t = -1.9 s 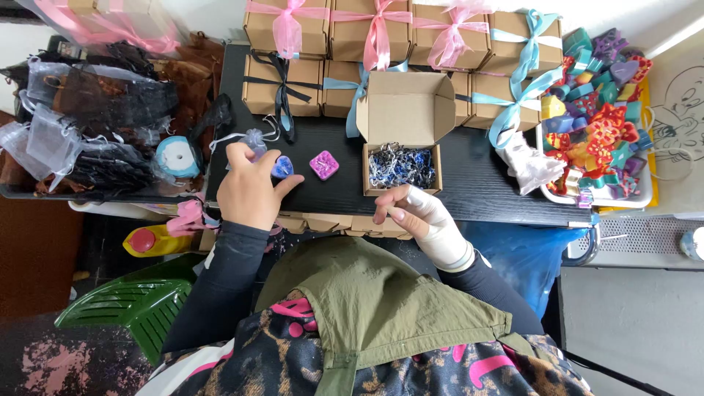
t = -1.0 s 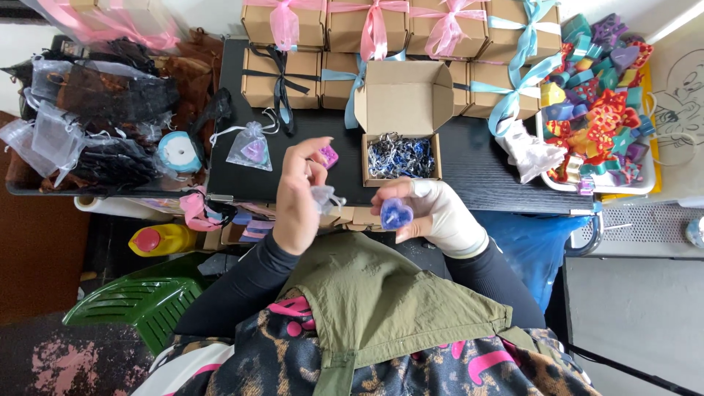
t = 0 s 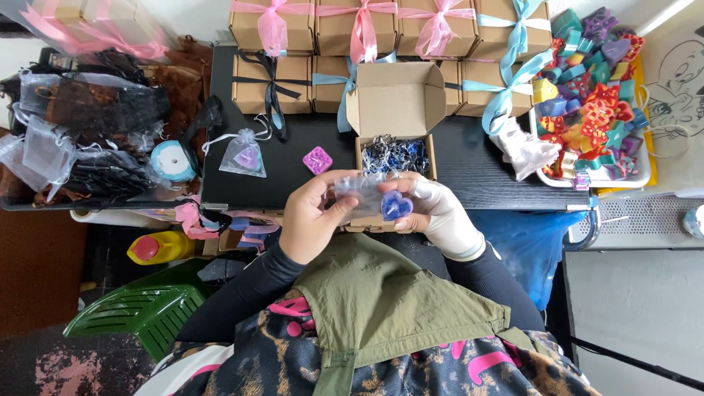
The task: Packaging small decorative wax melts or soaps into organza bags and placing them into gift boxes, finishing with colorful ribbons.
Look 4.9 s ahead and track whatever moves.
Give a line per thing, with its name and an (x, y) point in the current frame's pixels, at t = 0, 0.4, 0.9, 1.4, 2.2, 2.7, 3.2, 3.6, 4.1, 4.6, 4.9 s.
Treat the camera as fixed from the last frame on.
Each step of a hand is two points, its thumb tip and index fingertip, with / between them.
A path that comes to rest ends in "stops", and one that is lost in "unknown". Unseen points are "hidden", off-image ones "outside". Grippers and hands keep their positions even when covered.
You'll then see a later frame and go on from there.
blue heart-shaped wax melt: (396, 206) (399, 219) (392, 226) (384, 233) (373, 222) (362, 217) (353, 222) (315, 221) (266, 183) (277, 175) (277, 175)
sheer white organza bag: (360, 190) (363, 198) (365, 221) (360, 222) (360, 218) (362, 211) (353, 215) (317, 215) (266, 178) (275, 171) (275, 171)
left hand: (357, 202)/(354, 173) (362, 204)/(357, 176) (371, 242)/(356, 216) (376, 259)/(383, 198) (369, 231)/(372, 210) (380, 242)/(372, 206) (349, 192)/(361, 196) (292, 168)/(310, 170) (224, 139)/(238, 144) (194, 131)/(181, 105) (168, 106)/(164, 96)
right hand: (393, 229)/(383, 193) (391, 242)/(390, 205) (387, 251)/(382, 211) (380, 259)/(377, 216) (370, 255)/(381, 213) (371, 232)/(383, 222) (369, 226)/(376, 224) (364, 245)/(380, 238) (352, 231)/(350, 216) (366, 228)/(361, 221) (369, 227)/(363, 222)

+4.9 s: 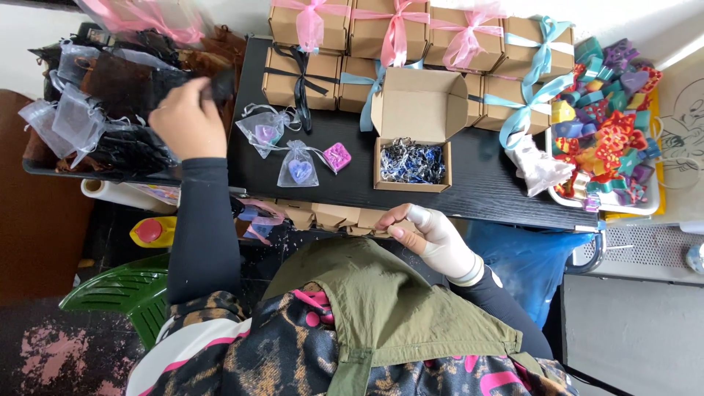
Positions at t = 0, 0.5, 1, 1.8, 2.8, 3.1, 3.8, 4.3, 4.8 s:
pink square wax melt: (337, 156) (337, 156) (337, 156) (337, 156) (337, 156) (337, 161) (373, 207) (365, 209) (359, 205)
black organza bag: (218, 88) (364, 194) (381, 218) (371, 251) (322, 221) (318, 218) (352, 203) (363, 208) (361, 205)
left hand: (207, 93)/(204, 83) (352, 199)/(360, 185) (384, 220)/(383, 212) (365, 219)/(376, 232) (340, 249)/(339, 223) (334, 236)/(331, 216) (355, 213)/(358, 183) (383, 225)/(368, 190) (381, 218)/(363, 187)
right hand: (392, 232)/(386, 226) (391, 210)/(404, 182) (399, 222)/(411, 210) (395, 261)/(404, 248) (343, 178)/(324, 140) (353, 163)/(329, 133) (374, 235)/(375, 189) (370, 239)/(375, 186) (370, 227)/(382, 214)

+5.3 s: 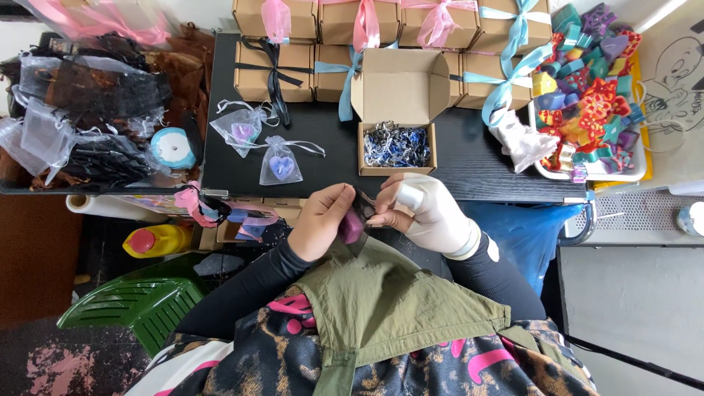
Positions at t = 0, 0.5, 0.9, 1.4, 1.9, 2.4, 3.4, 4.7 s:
pink square wax melt: (350, 225) (331, 219) (324, 220) (344, 213) (419, 159) (403, 167) (402, 169) (407, 173)
black organza bag: (352, 224) (331, 219) (319, 217) (346, 205) (437, 150) (417, 157) (415, 159) (427, 152)
open cardboard box with shredded filler: (398, 121) (398, 121) (398, 121) (398, 121) (398, 121) (406, 130) (409, 131) (415, 135)
left hand: (350, 193)/(362, 211) (320, 174)/(338, 179) (305, 170)/(322, 174) (318, 179)/(329, 177) (376, 171)/(375, 161) (373, 180)/(372, 174) (379, 177)/(377, 172) (359, 151)/(356, 146)
right hand: (371, 226)/(384, 209) (368, 250)/(384, 240) (359, 234)/(366, 195) (348, 221)/(350, 187) (418, 148)/(420, 133) (390, 157)/(401, 137) (401, 157)/(408, 151) (401, 196)/(412, 177)

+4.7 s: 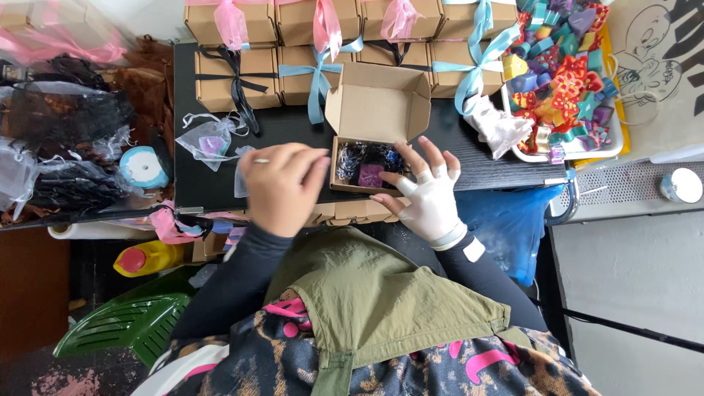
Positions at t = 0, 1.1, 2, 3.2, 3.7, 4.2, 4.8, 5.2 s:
blue heart-shaped wax melt: hidden (255, 181) (366, 203) (391, 172) (390, 175) (392, 168) (390, 171) (393, 175)
sheer white organza bag: (242, 174) (253, 176) (369, 192) (391, 166) (390, 171) (392, 165) (391, 168) (393, 173)
left hand: (324, 161)/(321, 156) (273, 189)/(252, 157) (371, 214)/(370, 189) (366, 190)/(368, 186) (383, 167)/(381, 162) (395, 174)/(389, 151) (389, 181)/(388, 158) (389, 189)/(392, 164)
right hand: (376, 199)/(384, 179) (390, 197)/(395, 181) (369, 190)/(363, 183) (387, 162)/(395, 145) (394, 162)/(394, 153) (414, 161)/(429, 145) (399, 193)/(402, 186) (389, 208)/(399, 197)

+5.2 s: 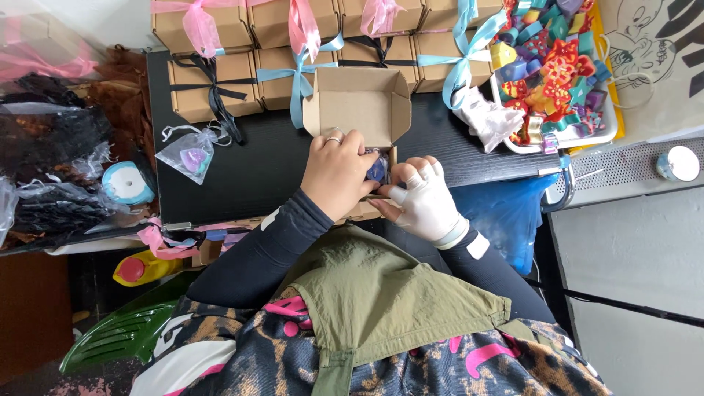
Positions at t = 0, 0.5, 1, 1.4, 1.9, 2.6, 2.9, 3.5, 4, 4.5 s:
white organza bag with purple-teal melt: (191, 155) (191, 155) (191, 155) (202, 161) (313, 189) (349, 183) (350, 179) (357, 178) (335, 161) (328, 158)
left hand: (375, 185)/(375, 159) (363, 170)/(354, 151) (209, 164)/(182, 139) (222, 163)/(202, 144) (325, 194)/(299, 159) (361, 211)/(342, 161) (333, 185)/(347, 169) (350, 199)/(345, 165) (322, 174)/(323, 151) (311, 163)/(313, 147)
right hand: (375, 205)/(384, 193) (374, 203)/(387, 182) (384, 186)/(390, 179) (392, 180)/(396, 171) (353, 216)/(346, 191) (369, 173)/(365, 166) (364, 216)/(354, 163) (371, 187)/(365, 165) (345, 166)/(345, 157) (336, 161)/(345, 157)

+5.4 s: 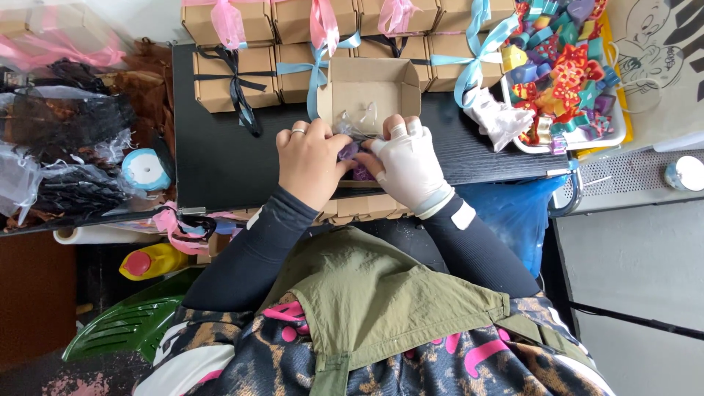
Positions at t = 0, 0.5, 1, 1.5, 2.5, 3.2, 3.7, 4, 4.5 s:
white organza bag with purple-teal melt: (348, 151) (346, 151) (342, 158) (336, 165) hidden (352, 163) (357, 165) (345, 164) (345, 164)
open cardboard box with shredded filler: (368, 131) (367, 129) (366, 142) (366, 142) (366, 142) (366, 142) (366, 142) (366, 142) (366, 148)
left hand: (349, 164)/(347, 145) (346, 163)/(344, 145) (316, 158)/(311, 140) (321, 148)/(316, 138) (358, 168)/(355, 165) (359, 170)/(355, 154) (364, 180)/(361, 153) (354, 171)/(351, 143) (358, 208)/(305, 124)
right hand: (361, 161)/(372, 149) (353, 177)/(365, 151) (359, 162)/(343, 129) (350, 174)/(347, 156) (358, 197)/(357, 153) (360, 203)/(366, 161) (383, 177)/(396, 145) (368, 194)/(375, 155) (413, 164)/(420, 118)

